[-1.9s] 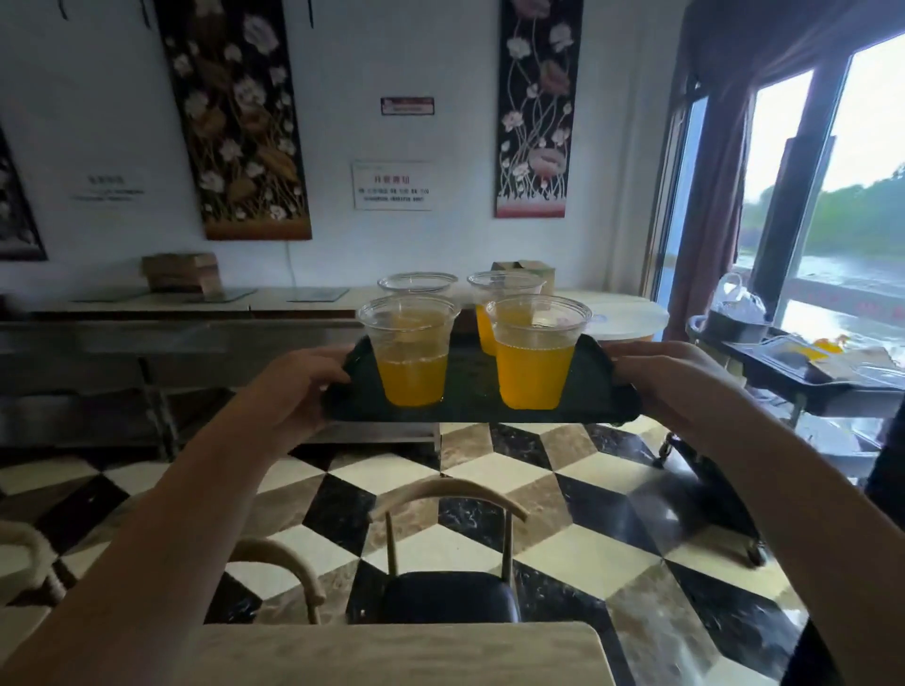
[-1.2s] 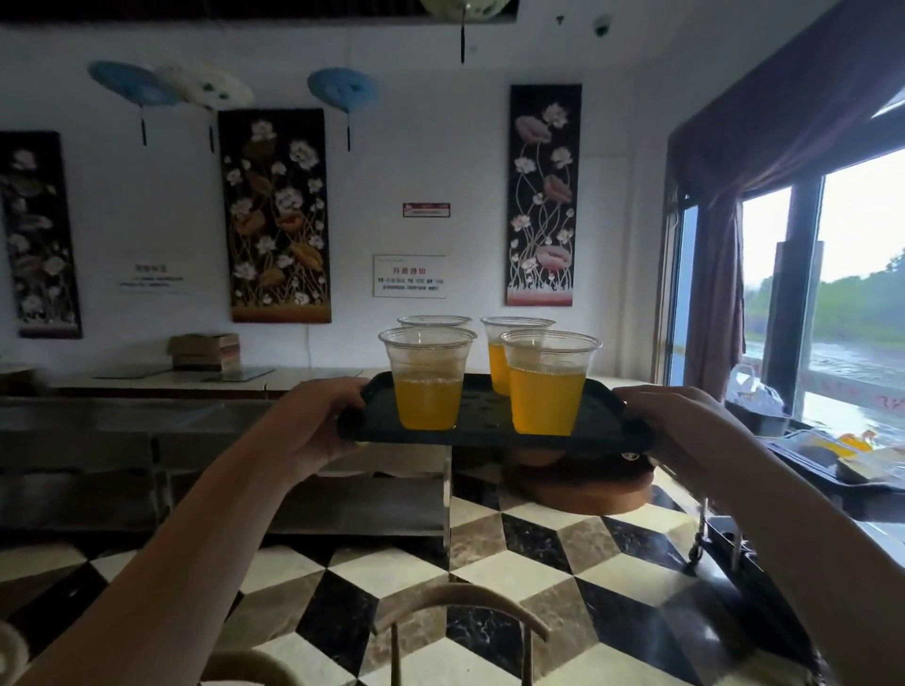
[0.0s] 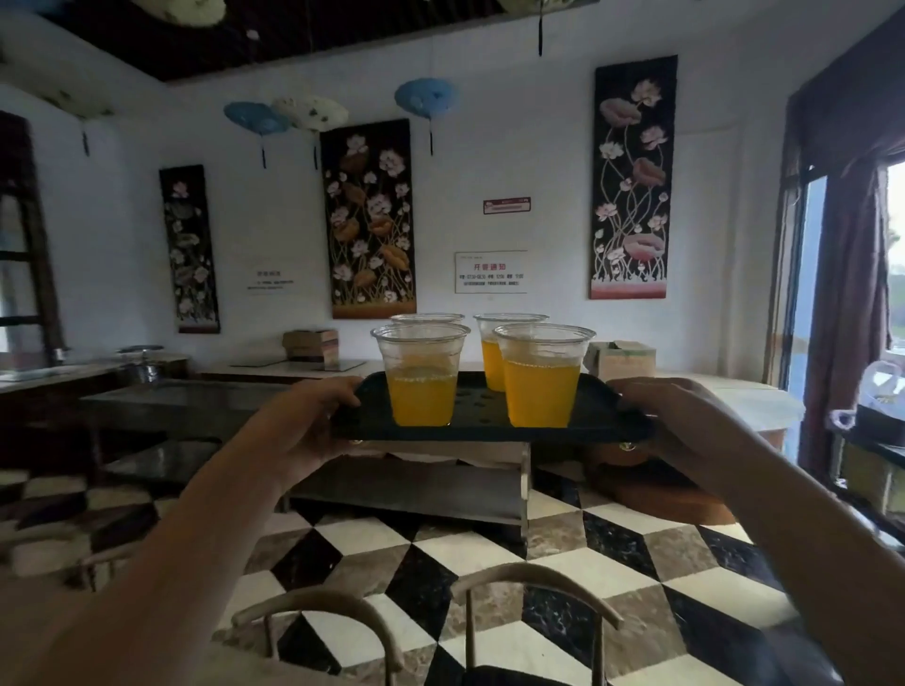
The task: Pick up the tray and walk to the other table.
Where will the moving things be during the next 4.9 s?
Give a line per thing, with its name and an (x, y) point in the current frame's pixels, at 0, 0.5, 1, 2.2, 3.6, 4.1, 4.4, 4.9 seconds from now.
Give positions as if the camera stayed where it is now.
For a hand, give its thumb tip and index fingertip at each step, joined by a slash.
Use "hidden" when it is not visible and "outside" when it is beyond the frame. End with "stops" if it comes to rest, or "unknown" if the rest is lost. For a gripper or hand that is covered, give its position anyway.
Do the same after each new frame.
dark green tray: (485, 410) (435, 484) (298, 540) hidden hidden hidden outside outside
clear plastic cup of juice: (421, 376) (352, 449) (168, 523) hidden hidden hidden hidden outside
clear plastic cup of juice: (542, 376) (497, 439) (372, 475) hidden hidden hidden outside outside
clear plastic cup of juice: (426, 322) (362, 377) (179, 421) hidden hidden hidden hidden outside
clear plastic cup of juice: (502, 348) (455, 402) (320, 427) hidden hidden hidden outside outside
left hand: (357, 412)/(377, 391) (262, 501)/(300, 456) (21, 606)/(85, 554) unknown
right hand: (614, 405)/(602, 400) (577, 460)/(555, 464) (466, 484)/(448, 482) unknown

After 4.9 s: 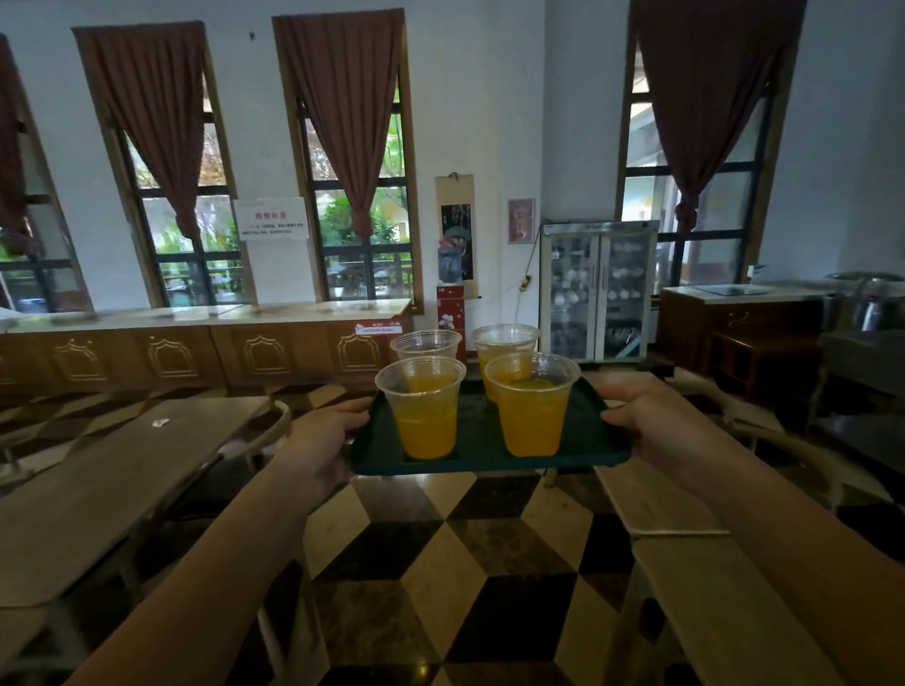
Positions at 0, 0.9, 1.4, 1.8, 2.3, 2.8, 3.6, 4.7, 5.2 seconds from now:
dark green tray: (485, 429) (472, 337) (498, 319) (526, 304) (552, 299) (580, 291) (651, 295) (693, 320) (687, 358)
clear plastic cup of juice: (423, 409) (447, 325) (475, 311) (506, 297) (537, 292) (570, 282) (642, 287) (690, 313) (672, 355)
clear plastic cup of juice: (532, 406) (498, 327) (517, 313) (544, 299) (568, 295) (594, 287) (665, 293) (702, 321) (687, 366)
clear plastic cup of juice: (427, 352) (449, 299) (479, 290) (510, 279) (541, 276) (577, 267) (651, 271) (705, 298) (696, 340)
clear plastic cup of juice: (503, 355) (486, 301) (509, 291) (537, 279) (564, 277) (594, 270) (669, 274) (717, 302) (712, 347)
left hand: (365, 418)/(381, 402) (415, 323)/(423, 317) (457, 304)/(460, 308) (489, 287)/(492, 291) (522, 283)/(525, 287) (559, 275)/(560, 278) (629, 281)/(637, 280) (680, 310)/(694, 307) (668, 352)/(682, 347)
right hand: (604, 416)/(577, 391) (536, 339)/(527, 323) (549, 319)/(549, 311) (571, 307)/(570, 300) (590, 302)/(594, 296) (612, 295)/(617, 289) (680, 302)/(684, 295) (706, 327)/(718, 323) (696, 368)/(711, 364)

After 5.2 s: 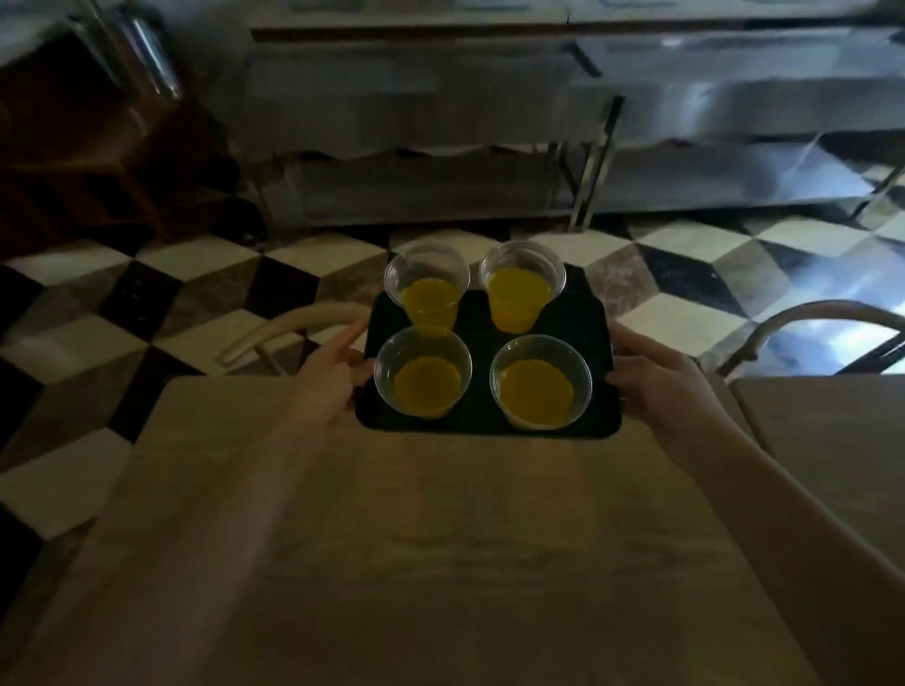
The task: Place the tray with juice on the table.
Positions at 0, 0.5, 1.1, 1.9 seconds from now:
dark green tray: (486, 356) (469, 504) (456, 614) (453, 569)
clear plastic cup of juice: (424, 376) (421, 529) (404, 657) (405, 607)
clear plastic cup of juice: (539, 385) (521, 532) (500, 660) (491, 613)
clear plastic cup of juice: (428, 287) (418, 441) (403, 554) (406, 518)
clear plastic cup of juice: (520, 286) (495, 434) (477, 543) (473, 511)
left hand: (374, 369)/(372, 321) (368, 517)/(363, 475) (362, 638)/(354, 589) (359, 587)/(358, 541)
right hand: (614, 385)/(600, 339) (574, 519)/(564, 474) (567, 643)/(547, 589) (553, 602)/(528, 544)

